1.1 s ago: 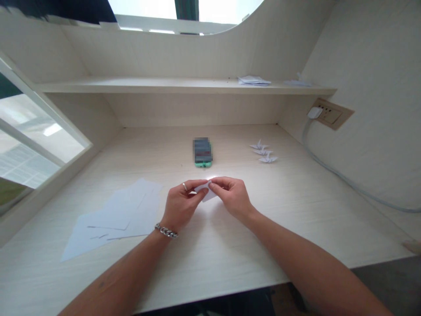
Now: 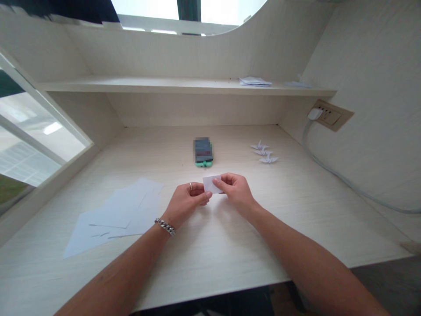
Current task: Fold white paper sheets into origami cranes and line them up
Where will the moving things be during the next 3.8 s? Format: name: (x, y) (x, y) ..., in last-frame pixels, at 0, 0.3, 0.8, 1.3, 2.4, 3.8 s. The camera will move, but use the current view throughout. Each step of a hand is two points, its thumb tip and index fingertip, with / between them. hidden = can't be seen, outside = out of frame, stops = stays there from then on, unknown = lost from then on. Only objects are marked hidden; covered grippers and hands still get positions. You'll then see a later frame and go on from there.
small folded white paper: (212, 184) (214, 183) (212, 184) (210, 190) (209, 196) (205, 184)
left hand: (214, 194)/(211, 191) (213, 192)/(212, 199) (213, 193)/(209, 199) (210, 189)/(203, 195) (212, 199)/(206, 202) (209, 185)/(206, 189)
right hand: (213, 180)/(215, 185) (216, 177)/(217, 182) (214, 179)/(217, 185) (210, 185)/(214, 189) (208, 187)/(210, 193) (211, 180)/(216, 184)

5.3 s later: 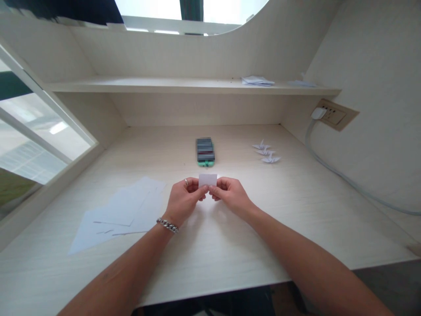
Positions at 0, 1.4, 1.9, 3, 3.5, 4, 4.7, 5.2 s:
small folded white paper: (208, 183) (207, 185) (207, 195) (210, 195) (197, 186) (208, 186) (210, 193) (211, 196)
left hand: (212, 186)/(207, 187) (206, 184)/(201, 185) (209, 187)/(207, 191) (212, 187)/(209, 188) (200, 176)/(196, 178) (211, 189)/(208, 190) (209, 189)/(208, 187) (209, 193)/(207, 190)

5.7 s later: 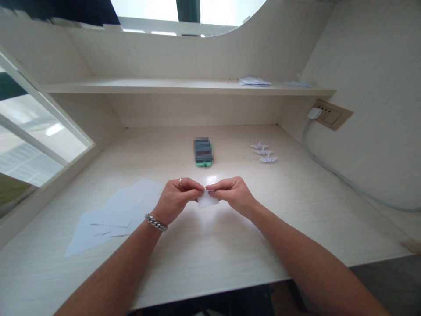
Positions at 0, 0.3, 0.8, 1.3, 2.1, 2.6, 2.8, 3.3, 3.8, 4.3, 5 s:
small folded white paper: (207, 198) (209, 201) (210, 199) (209, 193) (210, 190) (210, 193) (209, 196) (208, 198) (208, 197) (208, 198) (209, 200)
left hand: (204, 192)/(205, 191) (206, 195)/(207, 193) (206, 195)/(208, 192) (206, 191)/(206, 185) (208, 188)/(205, 186) (212, 195)/(208, 190) (209, 189)/(208, 189) (208, 191)/(206, 190) (207, 192)/(206, 190) stops
right hand: (210, 195)/(207, 189) (210, 191)/(208, 193) (209, 194)/(207, 193) (210, 186)/(211, 191) (208, 187)/(212, 191) (208, 187)/(211, 190) (207, 189)/(209, 191) (207, 191)/(205, 189) (209, 193)/(206, 188) stops

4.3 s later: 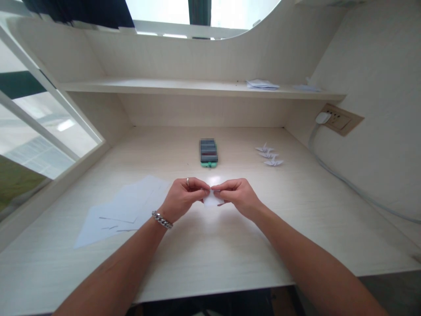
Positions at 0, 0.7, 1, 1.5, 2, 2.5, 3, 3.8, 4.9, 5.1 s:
left hand: (210, 192)/(210, 190) (211, 194)/(212, 192) (208, 186)/(211, 183) (213, 190)/(210, 185) (210, 184)/(210, 180) (213, 189)/(209, 184) (214, 191)/(210, 184) (212, 189)/(207, 184) (211, 188)/(203, 182) (212, 186)/(207, 179)
right hand: (214, 194)/(211, 188) (213, 195)/(212, 193) (212, 193)/(211, 190) (211, 194)/(210, 191) (210, 192)/(211, 190) (209, 194)/(211, 192) (209, 194)/(213, 189) (210, 193)/(210, 189) (210, 194)/(211, 200) (211, 193)/(214, 198)

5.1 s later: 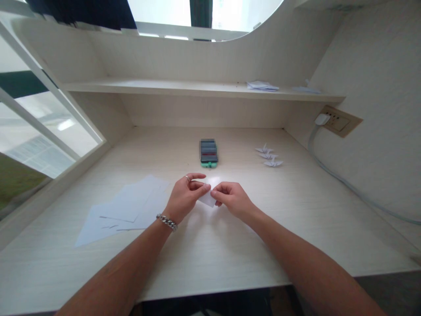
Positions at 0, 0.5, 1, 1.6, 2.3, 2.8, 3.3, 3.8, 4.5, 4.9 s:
left hand: (212, 186)/(207, 180) (213, 186)/(210, 191) (211, 184)/(208, 189) (209, 181)/(205, 187) (212, 186)/(209, 190) (211, 184)/(210, 190) (213, 186)/(210, 191) (205, 178)/(202, 182) (215, 186)/(211, 192) (206, 178)/(202, 182)

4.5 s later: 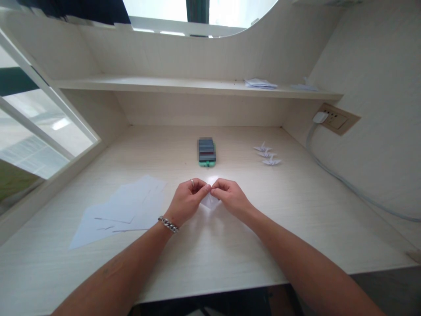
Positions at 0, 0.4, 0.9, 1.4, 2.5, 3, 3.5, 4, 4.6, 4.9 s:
small folded white paper: (210, 197) (203, 190) (200, 185) (209, 198) (204, 184) (209, 189) (208, 192) stops
left hand: (213, 186)/(209, 192) (203, 177)/(200, 182) (201, 176)/(198, 181) (209, 190)/(207, 193) (209, 185)/(204, 183) (212, 191)/(208, 186) (211, 189)/(210, 185) (214, 190)/(210, 186) (211, 189)/(210, 189) (210, 190)/(210, 189)
right hand: (212, 192)/(214, 196) (216, 193)/(216, 196) (215, 192)/(215, 196) (213, 189)/(215, 193) (211, 188)/(212, 192) (212, 186)/(215, 186) (211, 189)/(215, 191) (211, 187)/(214, 189) (212, 189)/(211, 186) (212, 189)/(211, 186)

